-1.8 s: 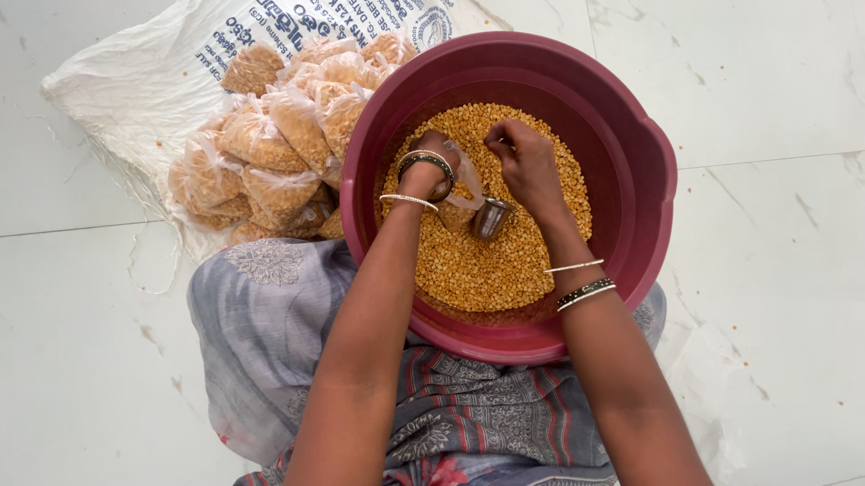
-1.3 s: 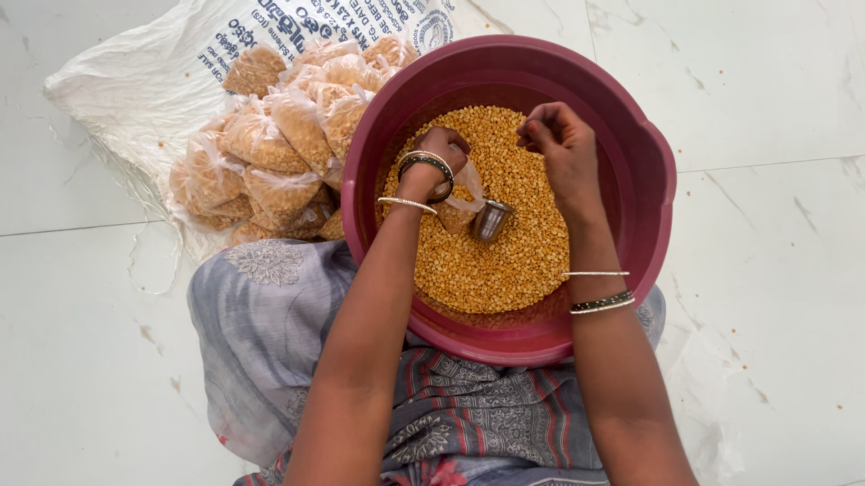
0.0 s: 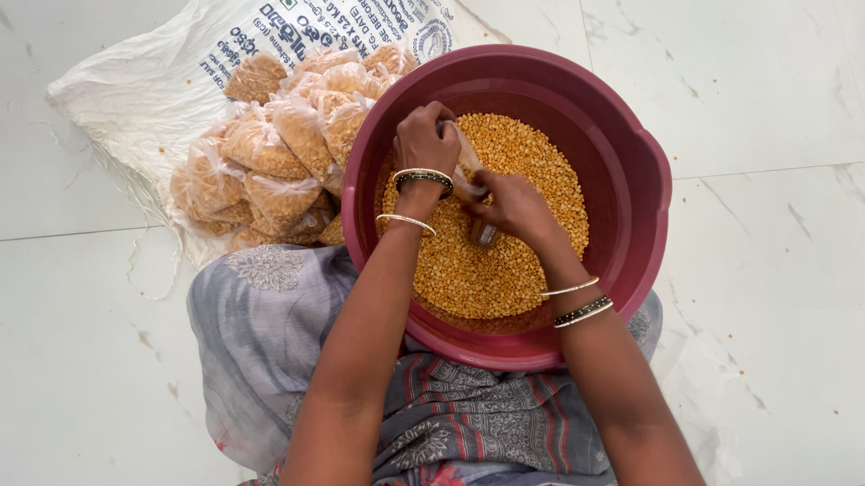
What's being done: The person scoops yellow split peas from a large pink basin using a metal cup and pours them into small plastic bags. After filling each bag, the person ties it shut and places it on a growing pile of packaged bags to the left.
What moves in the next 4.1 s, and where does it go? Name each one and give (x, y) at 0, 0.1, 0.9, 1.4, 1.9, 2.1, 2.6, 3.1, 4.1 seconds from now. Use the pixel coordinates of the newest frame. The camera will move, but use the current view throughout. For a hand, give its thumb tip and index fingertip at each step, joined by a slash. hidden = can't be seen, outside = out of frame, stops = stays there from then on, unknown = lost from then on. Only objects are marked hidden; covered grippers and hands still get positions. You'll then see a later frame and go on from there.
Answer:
small clear plastic bag: (462, 173) (469, 172) (489, 174) (452, 206) (474, 173) (484, 184) (492, 194) (488, 189) (478, 185)
left hand: (447, 118)/(449, 119) (445, 124)/(445, 123) (483, 147)/(469, 159) (462, 130)/(459, 136) (502, 137)/(495, 140) (500, 172)/(494, 156) (490, 176)/(487, 161) (496, 154)/(492, 145) (483, 173)/(480, 152)
right hand: (465, 209)/(474, 182) (486, 192)/(496, 177) (534, 151)/(530, 157) (459, 206)/(451, 194) (503, 135)/(500, 138) (502, 143)/(499, 146) (500, 150)/(499, 146) (496, 158)/(492, 164) (492, 177)/(494, 170)

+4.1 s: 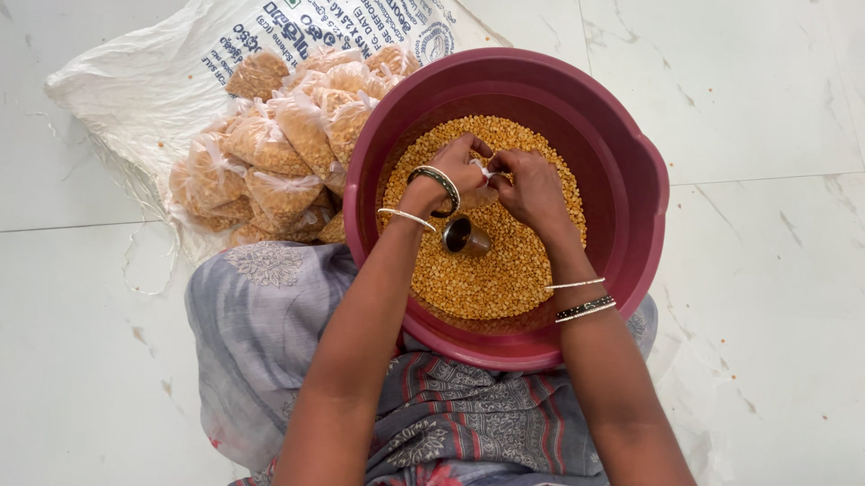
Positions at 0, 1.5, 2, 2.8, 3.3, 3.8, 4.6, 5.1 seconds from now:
small clear plastic bag: (480, 188) (487, 191) (484, 184) (332, 93) (311, 44) stops
left hand: (485, 176)/(482, 155) (477, 188)/(483, 186) (490, 198)/(474, 145) (347, 78)/(281, 81) (363, 96)/(348, 73) (386, 278)/(384, 283) (404, 295)/(407, 286) (374, 257)/(358, 246)
right hand: (494, 180)/(496, 173) (498, 160)/(504, 163) (498, 160)/(499, 164) (528, 128)/(534, 128) (526, 136)/(528, 133) (519, 141)/(519, 136) (515, 152)/(518, 144) (510, 153)/(513, 147)

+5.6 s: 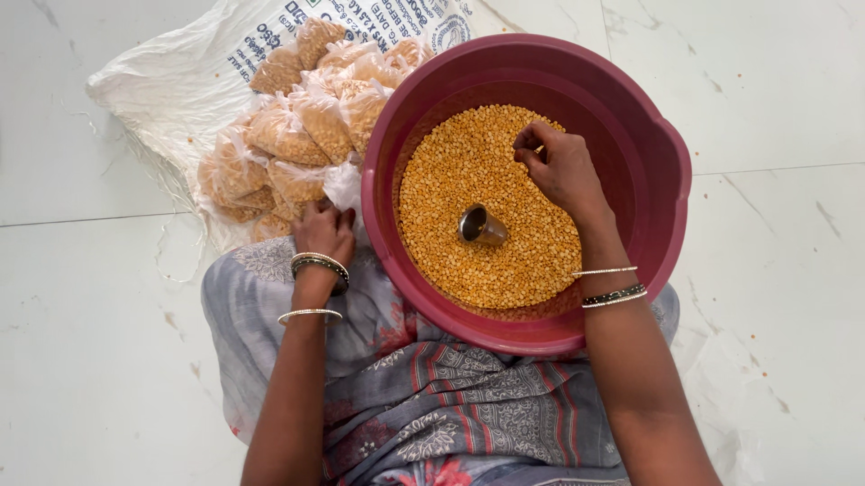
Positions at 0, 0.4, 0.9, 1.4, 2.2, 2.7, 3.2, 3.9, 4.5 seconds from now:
small clear plastic bag: (343, 186) (335, 198) (350, 216) (297, 176) (506, 129) (518, 117) (502, 111) (492, 132) (503, 117)
left hand: (350, 210)/(342, 214) (329, 205)/(316, 208) (365, 234)/(326, 208) (270, 173)/(257, 158) (500, 119)/(489, 119) (465, 91)/(452, 105) (518, 136)/(511, 124) (499, 136)/(490, 126) (497, 122)/(495, 124)
right hand: (518, 152)/(521, 144) (520, 157)/(518, 150) (519, 159)/(518, 154) (516, 161)/(517, 159) (515, 136)/(525, 111) (555, 114)/(553, 126) (517, 131)/(521, 119) (498, 151)/(506, 147) (536, 131)/(538, 130)

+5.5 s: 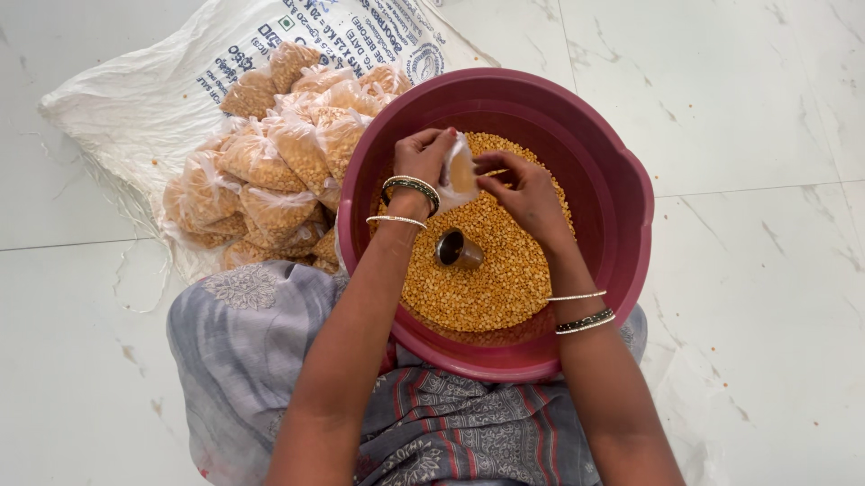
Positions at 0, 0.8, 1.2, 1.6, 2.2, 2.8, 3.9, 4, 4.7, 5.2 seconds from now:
small steel cup: (458, 250) (489, 209) (513, 175) (523, 144) (492, 175) (478, 196) (502, 231) (502, 219) (510, 201) (506, 145)
small clear plastic bag: (458, 171) (461, 175) (460, 169) (460, 164) (459, 181) (448, 225) (460, 183) stops
left hand: (454, 129)/(458, 136) (460, 132)/(462, 141) (454, 125)/(454, 131) (453, 126)/(457, 130) (459, 138)/(467, 142) (460, 170)/(460, 167) (458, 145)/(451, 146) stops
right hand: (478, 182)/(475, 160) (484, 192)/(491, 205) (495, 180)/(501, 178) (511, 162)/(537, 149) (474, 203)/(488, 146) (461, 219)/(477, 181) (481, 224)/(501, 231) (484, 210)/(506, 215) (487, 208)/(501, 210) (499, 168)/(509, 164)

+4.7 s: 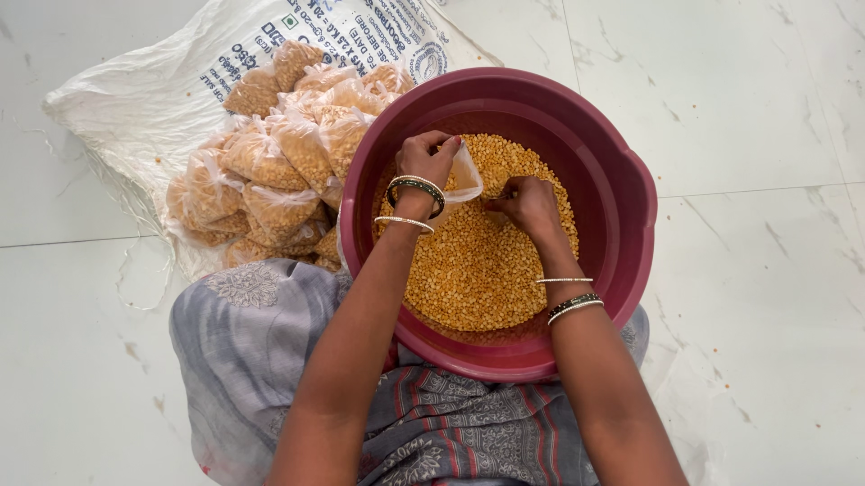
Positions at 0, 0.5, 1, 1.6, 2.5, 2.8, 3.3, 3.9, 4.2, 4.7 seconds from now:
small steel cup: (511, 198) (507, 142) (480, 178) (505, 160) (499, 230) stops
small clear plastic bag: (462, 177) (461, 179) (451, 196) (458, 184) (482, 191) (496, 192) (496, 186) (454, 190) (459, 198) (473, 190)
left hand: (457, 138)/(452, 140) (459, 139)/(454, 142) (455, 139)/(450, 140) (455, 141)/(452, 142) (448, 199)/(464, 168) (483, 214)/(496, 178) (485, 211)/(479, 194) (447, 136)/(453, 143) (476, 149)/(479, 166) (491, 162)/(484, 159)
right hand: (487, 205)/(501, 207) (500, 165)/(509, 162) (461, 201)/(475, 150) (495, 183)/(504, 140) (523, 170)/(524, 165) (537, 167)/(525, 161) (540, 158)/(527, 155) (460, 198)/(461, 200) (472, 165)/(479, 163) (496, 144)/(493, 157)

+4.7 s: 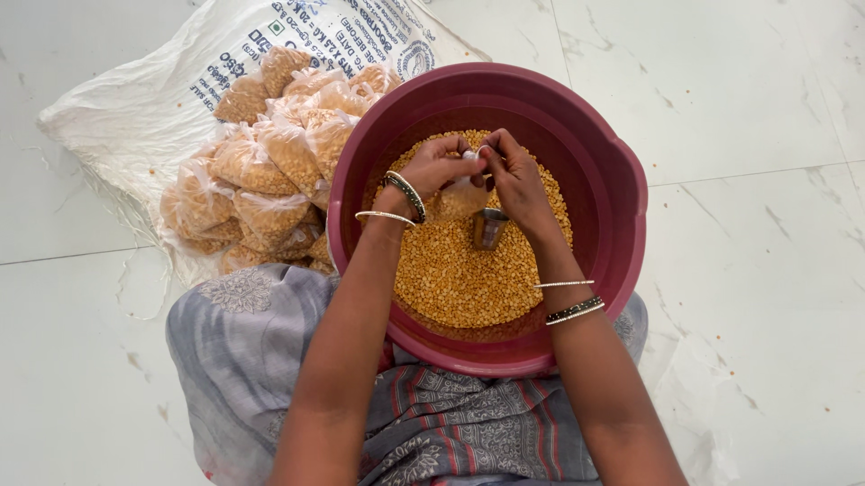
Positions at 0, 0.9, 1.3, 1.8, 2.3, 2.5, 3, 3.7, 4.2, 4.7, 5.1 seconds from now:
left hand: (480, 164)/(473, 161) (479, 177)/(473, 169) (473, 191)/(468, 179) (472, 172)/(469, 160) (461, 166)/(457, 157) (460, 173)/(453, 151) (457, 166)/(465, 161) (455, 164)/(456, 159) (454, 162)/(453, 159) (453, 167)/(454, 163) (459, 182)/(470, 170)
right hand: (483, 147)/(481, 159) (480, 157)/(483, 160) (478, 164)/(480, 163) (476, 172)/(473, 176) (470, 179)/(467, 181) (464, 186)/(468, 186) (469, 178)/(471, 171) (460, 181)/(472, 167) (461, 176)/(463, 172) (461, 179)/(468, 174) (485, 172)/(476, 187)

